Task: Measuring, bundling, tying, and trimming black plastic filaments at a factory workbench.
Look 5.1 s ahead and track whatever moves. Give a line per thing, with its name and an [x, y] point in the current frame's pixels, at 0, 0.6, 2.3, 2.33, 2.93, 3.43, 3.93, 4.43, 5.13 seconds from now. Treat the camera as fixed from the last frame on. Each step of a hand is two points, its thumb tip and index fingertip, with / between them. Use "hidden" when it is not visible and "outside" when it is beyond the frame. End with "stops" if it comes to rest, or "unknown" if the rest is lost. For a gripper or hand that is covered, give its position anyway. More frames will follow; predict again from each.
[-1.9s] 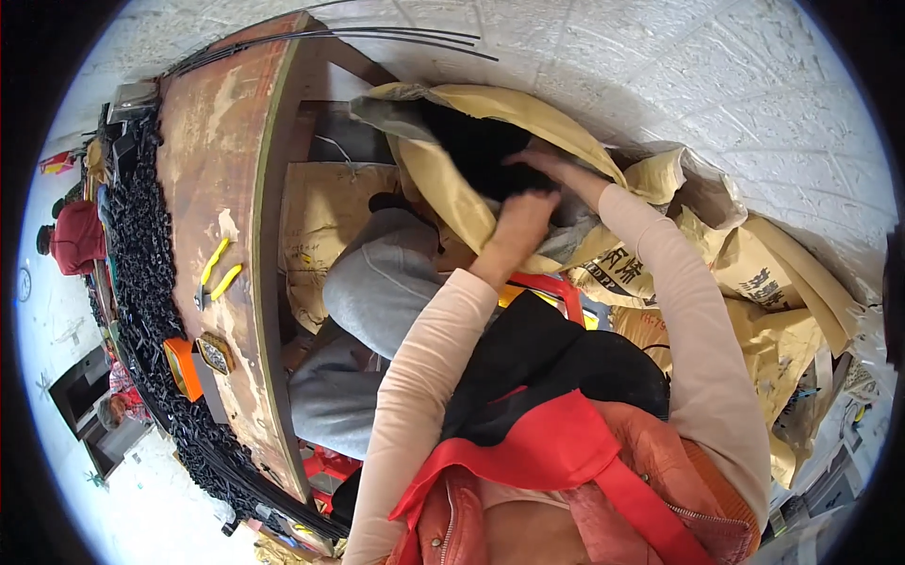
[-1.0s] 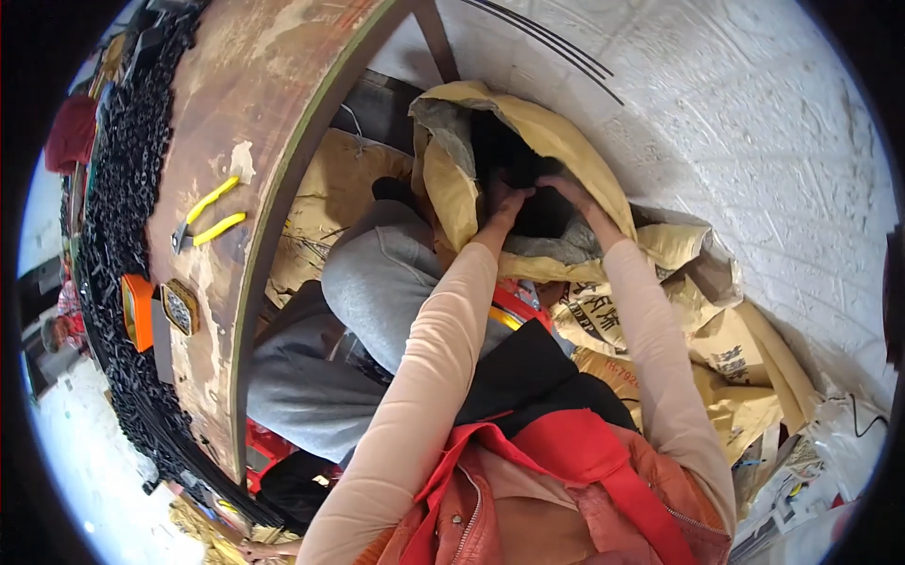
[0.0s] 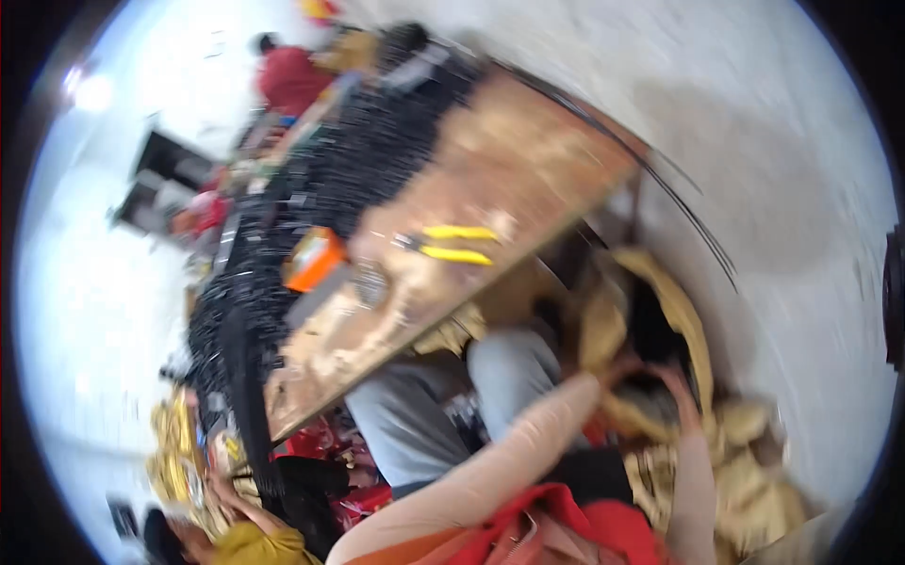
large bundle of black filaments: [651, 346] [648, 318] [629, 318] [624, 314] [636, 328] [629, 317] [612, 322] [633, 340] [630, 329]
yellow-brown paper sack: [643, 339] [657, 322] [676, 329] [668, 326] [678, 331] [670, 334] [657, 332] [674, 337] [653, 312]
left hand: [628, 350]/[618, 305] [609, 297]/[593, 252] [649, 338]/[620, 303] [645, 339]/[615, 304] [641, 351]/[625, 317] [629, 337]/[611, 295] [623, 347]/[604, 311] [633, 372]/[631, 324] [633, 362]/[625, 327]
right hand: [645, 363]/[661, 340] [674, 336]/[666, 331] [650, 322]/[648, 315] [651, 324]/[649, 318] [655, 340]/[658, 336] [650, 328]/[647, 327] [638, 335]/[634, 335] [633, 362]/[644, 346] [630, 345]/[645, 330]

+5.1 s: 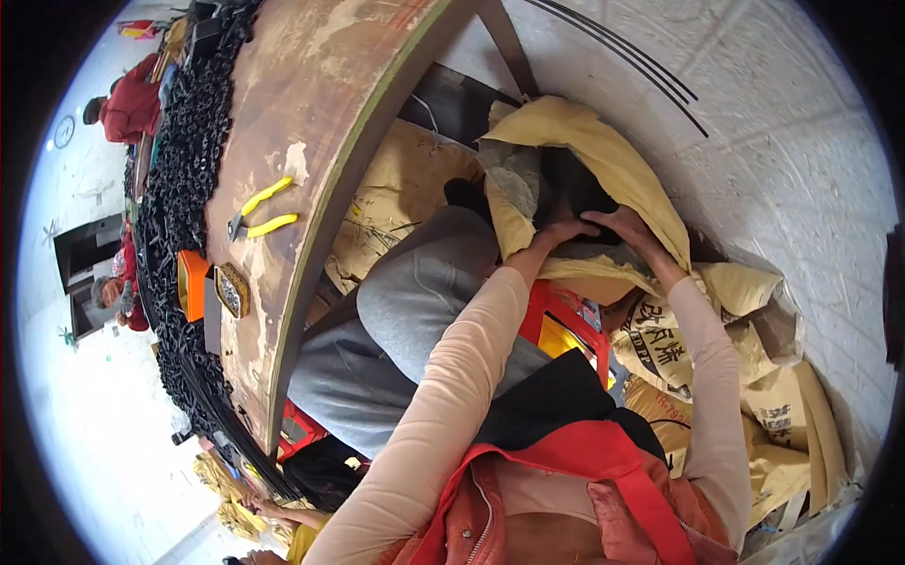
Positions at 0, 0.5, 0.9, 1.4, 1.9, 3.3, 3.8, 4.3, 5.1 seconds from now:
large bundle of black filaments: [583, 198] [613, 256] [595, 238] [588, 238] [672, 302] hidden outside outside hidden
yellow-brown paper sack: [583, 195] [618, 225] [598, 208] [539, 315] stops
left hand: [597, 234]/[578, 193] [611, 288]/[593, 230] [602, 273]/[584, 224] [605, 281]/[598, 233] [620, 403]/[607, 338] unknown
right hand: [584, 220]/[601, 195] [595, 273]/[614, 229] [579, 261]/[603, 216] [577, 271]/[601, 235] [568, 470]/[624, 432] unknown

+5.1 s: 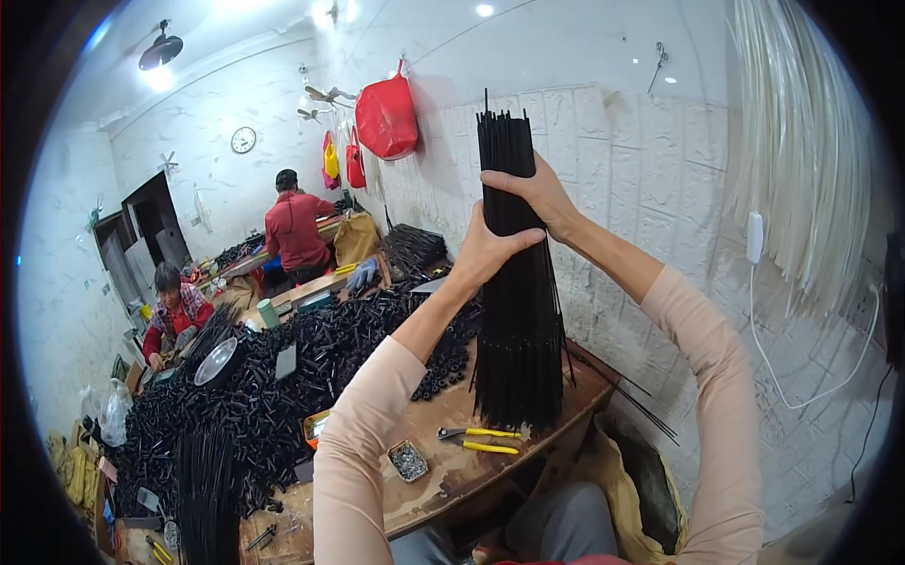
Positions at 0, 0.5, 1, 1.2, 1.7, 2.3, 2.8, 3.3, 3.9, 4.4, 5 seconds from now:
large bundle of black filaments: [516, 275] [510, 276] [535, 253] [549, 375] [558, 369] [567, 378] [566, 362] [566, 362] [558, 366] stops
left hand: [538, 232]/[510, 206] [512, 209]/[495, 193] [576, 275]/[558, 238] [597, 410]/[605, 393] [622, 422]/[636, 408] [604, 442]/[642, 396] [501, 555]/[537, 547] outside outside [479, 426]/[480, 422] [479, 388]/[492, 391]
right hand: [488, 178]/[496, 160] [460, 167]/[479, 146] [581, 235]/[579, 223] [634, 424]/[638, 391] [652, 443]/[654, 425] [627, 481]/[620, 472] [566, 501]/[559, 498] [515, 423]/[514, 408] [501, 407]/[505, 399] [495, 395]/[506, 385] [517, 404]/[506, 387]

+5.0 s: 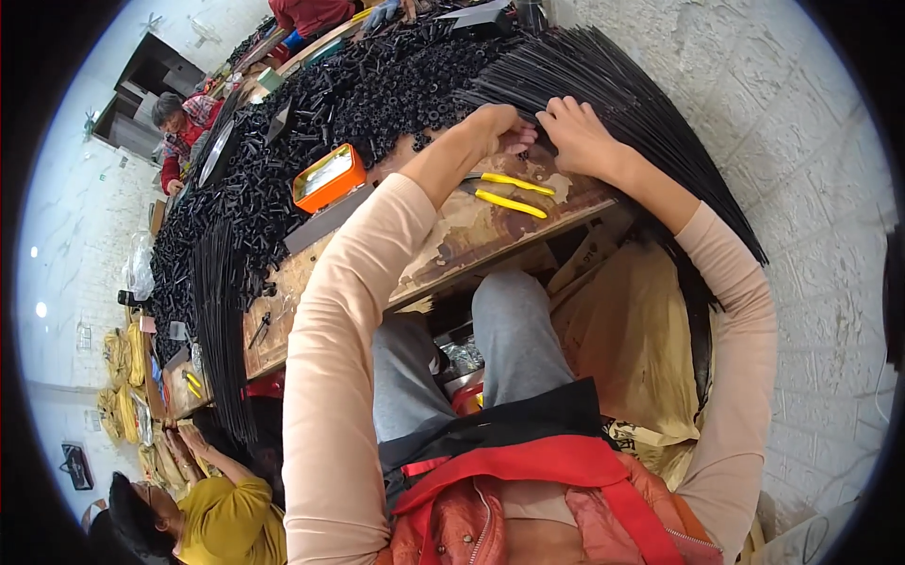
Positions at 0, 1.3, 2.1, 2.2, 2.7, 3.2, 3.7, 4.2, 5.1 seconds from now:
large bundle of black filaments: [622, 113] [607, 111] [597, 113] stops
smartphone: [277, 124] [277, 124] [277, 124] [277, 124] [277, 124] [277, 124] [299, 102] [326, 85] [342, 79]
left hand: [516, 123]/[533, 130] [456, 114]/[455, 120] [405, 322]/[418, 309] [421, 371]/[424, 360] [436, 392]/[441, 380] [464, 357]/[466, 340] [438, 371]/[443, 359] [449, 366]/[453, 356] [449, 352]/[453, 339]
right hand: [562, 151]/[550, 127] [566, 154]/[545, 118] [553, 145]/[549, 110] [546, 141]/[552, 112] [407, 170]/[408, 163] [298, 109]/[305, 107] [320, 93]/[326, 95] [320, 114]/[306, 100] [264, 174]/[250, 178]

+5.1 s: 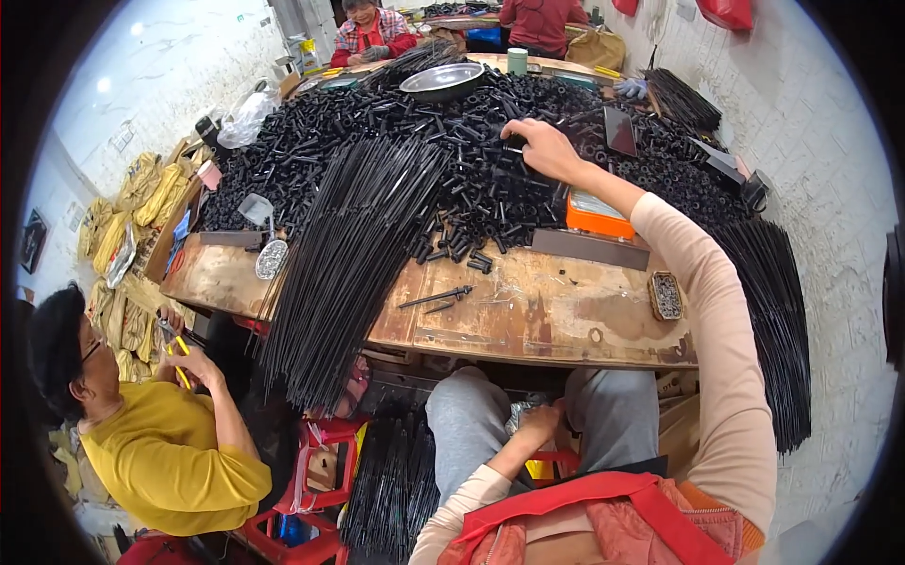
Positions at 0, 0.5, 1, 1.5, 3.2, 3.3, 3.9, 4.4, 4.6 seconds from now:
short black rod with plastic fitting: [437, 297] [437, 297] [437, 297] [437, 297] [542, 224] [556, 208] hidden hidden hidden
left hand: [555, 416]/[560, 405] [561, 428]/[566, 407] [536, 421]/[538, 404] [568, 426]/[573, 417] [551, 429]/[555, 420] [553, 429]/[556, 420] [567, 401]/[571, 393] [567, 425]/[561, 408] [570, 420]/[561, 400]
right hand: [529, 147]/[509, 136] [462, 121]/[458, 110] [462, 130]/[464, 121] [482, 138]/[482, 125] [553, 239]/[546, 225] [557, 228]/[551, 220] [567, 211]/[554, 203] [574, 457]/[581, 448] [583, 461]/[582, 458]

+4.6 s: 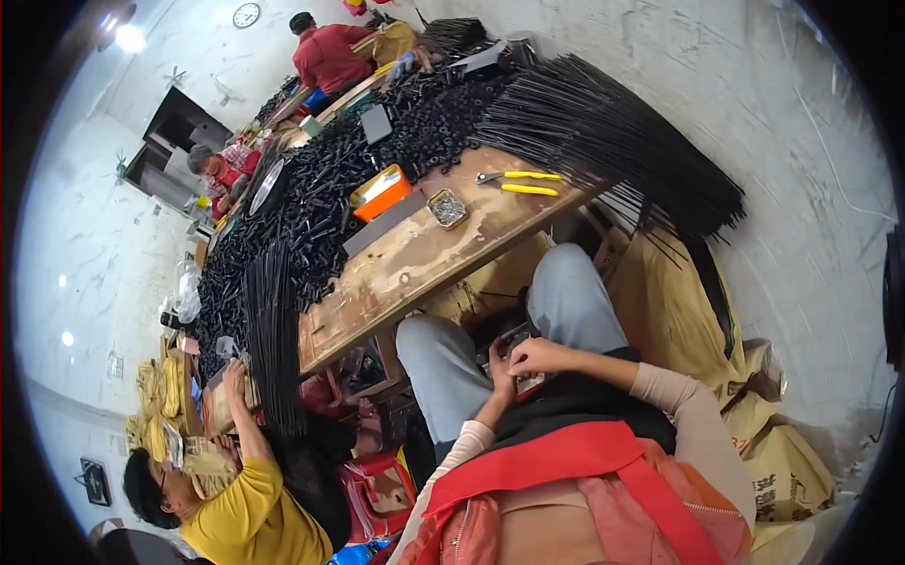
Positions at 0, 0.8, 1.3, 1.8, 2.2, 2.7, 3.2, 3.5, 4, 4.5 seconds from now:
small bunch of black filaments: hidden hidden [597, 127] [607, 117] [615, 109] [556, 50] [368, 138] [326, 259] [308, 265] [319, 266]
left hand: [510, 346]/[496, 335] [539, 380]/[537, 366] [663, 300]/[657, 295] [551, 374]/[547, 369] [539, 385]/[544, 382] [534, 387]/[534, 381] [352, 217]/[368, 202] [338, 284]/[361, 277] [331, 272]/[344, 276] [333, 264]/[339, 260]
right hand: [511, 373]/[516, 371] [626, 148]/[627, 129] [619, 127]/[623, 119] [575, 132]/[568, 120] [597, 110]/[603, 110] [535, 64]/[555, 69] [333, 101]/[342, 122] [301, 210]/[318, 232] [295, 220]/[317, 237] [319, 254]/[331, 253]

